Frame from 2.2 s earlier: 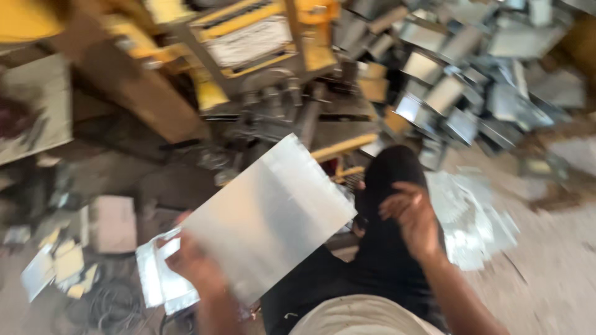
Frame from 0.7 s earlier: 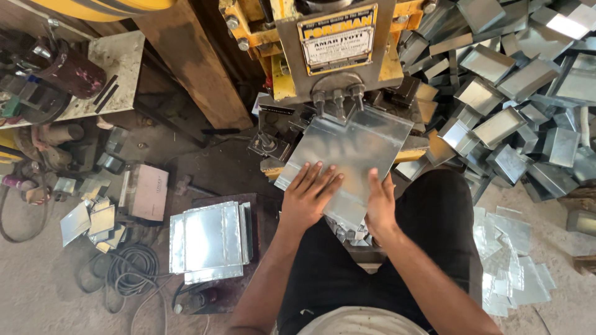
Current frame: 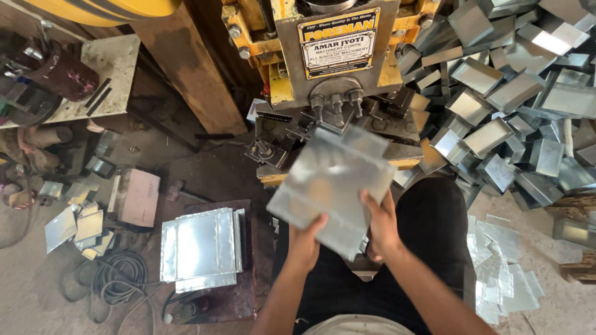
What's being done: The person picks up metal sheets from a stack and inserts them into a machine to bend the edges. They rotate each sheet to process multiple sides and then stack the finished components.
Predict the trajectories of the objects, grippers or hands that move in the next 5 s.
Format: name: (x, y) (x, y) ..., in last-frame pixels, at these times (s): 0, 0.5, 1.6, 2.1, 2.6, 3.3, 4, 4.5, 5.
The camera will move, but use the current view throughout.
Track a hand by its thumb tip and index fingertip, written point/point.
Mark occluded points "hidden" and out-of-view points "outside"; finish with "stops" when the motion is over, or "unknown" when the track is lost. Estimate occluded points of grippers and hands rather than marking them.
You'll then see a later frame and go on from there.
galvanized metal sheet: (332, 189) (341, 168) (344, 173) (352, 161) (355, 188) (326, 187) (341, 162) (346, 165) (395, 177)
left hand: (325, 220)/(312, 201) (326, 189)/(312, 177) (344, 255)/(348, 214) (334, 190)/(351, 171) (331, 221)/(339, 207) (308, 224)/(298, 207) (317, 186)/(311, 175) (320, 184)/(315, 173) (246, 196)/(232, 191)
right hand: (365, 193)/(370, 179) (397, 174)/(387, 167) (371, 185)/(376, 168) (374, 170)/(383, 154) (401, 190)/(376, 179) (366, 191)/(365, 179) (365, 174)/(362, 165) (368, 174)/(367, 164) (424, 194)/(421, 181)

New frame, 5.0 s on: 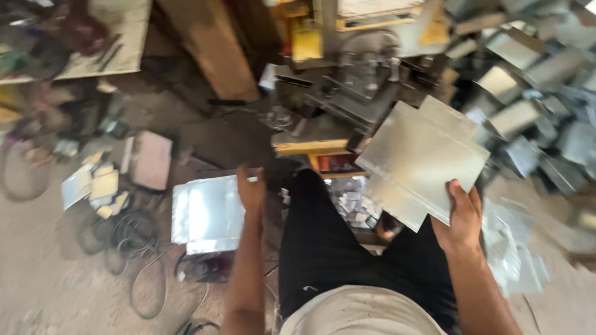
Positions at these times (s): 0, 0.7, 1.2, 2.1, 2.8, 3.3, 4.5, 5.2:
galvanized metal sheet: (423, 162) (531, 227) hidden hidden hidden hidden hidden hidden
galvanized metal sheet: (210, 214) (232, 203) (317, 191) (382, 152) (389, 149) (371, 182) (384, 148) (389, 169)
left hand: (262, 169)/(247, 162) (232, 193)/(227, 182) (238, 199)/(222, 193) (350, 217)/(350, 177) (362, 174)/(374, 155) (332, 213)/(339, 204) (350, 168)/(339, 153) (375, 267)/(391, 224)
right hand: (454, 182)/(452, 169) (541, 268)/(529, 264) (549, 225)/(536, 222) (390, 170)/(393, 156) (400, 167)/(398, 153) (386, 208)/(384, 193) (424, 173)/(434, 142) (404, 189)/(404, 175)

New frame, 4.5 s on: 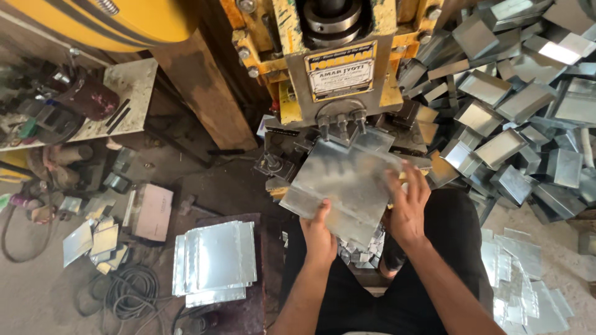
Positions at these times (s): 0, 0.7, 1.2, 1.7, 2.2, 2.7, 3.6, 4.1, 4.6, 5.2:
galvanized metal sheet: (341, 184) (350, 202) (353, 176) (338, 211) (344, 184) (347, 179) (578, 242) hidden hidden hidden
galvanized metal sheet: (216, 262) (216, 262) (216, 262) (216, 262) (216, 262) (216, 262) (218, 248) (220, 255) (342, 216) (346, 189)
left hand: (324, 204)/(315, 192) (344, 293)/(358, 252) (333, 207)/(350, 187) (317, 251)/(310, 235) (319, 209)/(317, 199) (319, 198)/(317, 188) (232, 231)/(226, 232) (185, 275)/(177, 264) (293, 255)/(278, 238) (340, 259)/(344, 223)
right hand: (393, 203)/(393, 175) (376, 219)/(377, 206) (375, 185)/(377, 173) (366, 236)/(359, 227) (367, 197)/(364, 189) (373, 188)/(369, 181) (567, 266)/(567, 263) (532, 242)/(533, 236) (363, 261)/(359, 242) (361, 220)/(360, 207)

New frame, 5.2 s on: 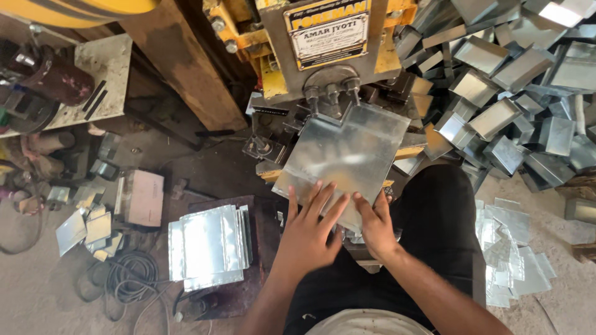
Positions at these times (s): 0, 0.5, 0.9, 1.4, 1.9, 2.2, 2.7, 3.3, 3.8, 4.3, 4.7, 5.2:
galvanized metal sheet: (343, 164) (343, 160) (341, 206) (338, 172) (339, 169) (335, 184) (356, 189) (349, 161) (344, 202) (339, 164) (342, 161) (417, 172)
left hand: (337, 236)/(341, 199) (325, 189)/(340, 172) (316, 235)/(317, 223) (323, 193)/(310, 177) (324, 189)/(311, 177) (321, 210)/(317, 189) (326, 279)/(345, 235) (324, 189)/(339, 170) (317, 243)/(315, 228) (321, 189)/(313, 174) (321, 183)/(316, 172) (260, 197)/(251, 191)
right hand: (358, 196)/(357, 183) (378, 186)/(364, 176) (370, 219)/(368, 208) (368, 165)/(377, 148) (399, 174)/(422, 156) (383, 191)/(377, 166) (375, 204)/(380, 189) (370, 166)/(373, 152) (365, 227)/(364, 215) (364, 169)/(373, 152) (365, 164)/(375, 144) (438, 184)/(445, 166)

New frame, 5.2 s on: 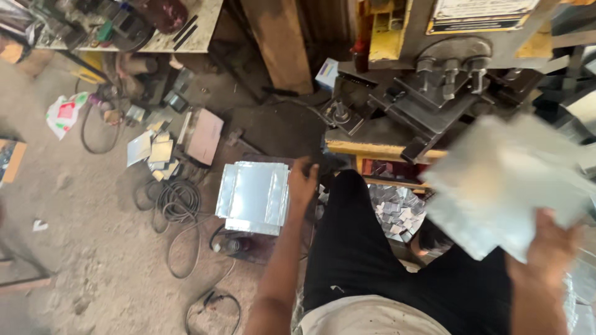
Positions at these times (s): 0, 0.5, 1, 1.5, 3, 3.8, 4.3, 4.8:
galvanized metal sheet: (510, 186) outside (560, 273) hidden hidden hidden hidden hidden
galvanized metal sheet: (253, 196) (255, 193) (251, 193) (323, 179) (443, 161) (427, 168) (426, 162) (466, 195)
left hand: (316, 166)/(309, 157) (293, 177)/(284, 164) (255, 171)/(249, 161) (236, 182)/(220, 178) (395, 180)/(419, 166) (389, 195)/(381, 176) (395, 175)/(379, 157) (369, 271)/(406, 245)
right hand: (537, 207)/(551, 188) outside (581, 326)/(578, 328) (590, 259)/(560, 238) (459, 183)/(453, 168) (458, 174)/(464, 158) (479, 180)/(513, 162) (452, 227)/(459, 222)

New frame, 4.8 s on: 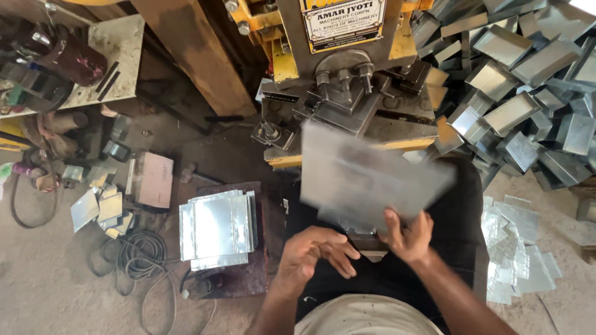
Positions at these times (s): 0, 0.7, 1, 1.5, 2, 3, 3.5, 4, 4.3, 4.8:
galvanized metal sheet: (371, 179) (353, 149) (359, 150) (347, 184) (346, 156) (490, 178) (591, 216) hidden hidden hidden
galvanized metal sheet: (217, 230) (217, 230) (217, 230) (217, 230) (217, 230) (217, 230) (236, 223) (253, 214) (330, 198) (343, 165)
left hand: (307, 268)/(339, 236) (342, 205)/(345, 167) (338, 182)/(351, 164) (323, 231)/(320, 218) (322, 179)/(317, 167) (258, 202)/(240, 190) (229, 202)/(225, 205) (192, 219)/(185, 214) (253, 213)/(245, 210) (292, 228)/(258, 206)
right hand: (384, 210)/(388, 204) (375, 159)/(377, 149) (378, 159)/(379, 150) (371, 210)/(367, 196) (372, 159)/(375, 147) (526, 208)/(528, 187) outside (592, 244)/outside (415, 214)/(396, 207) (357, 185)/(351, 183)

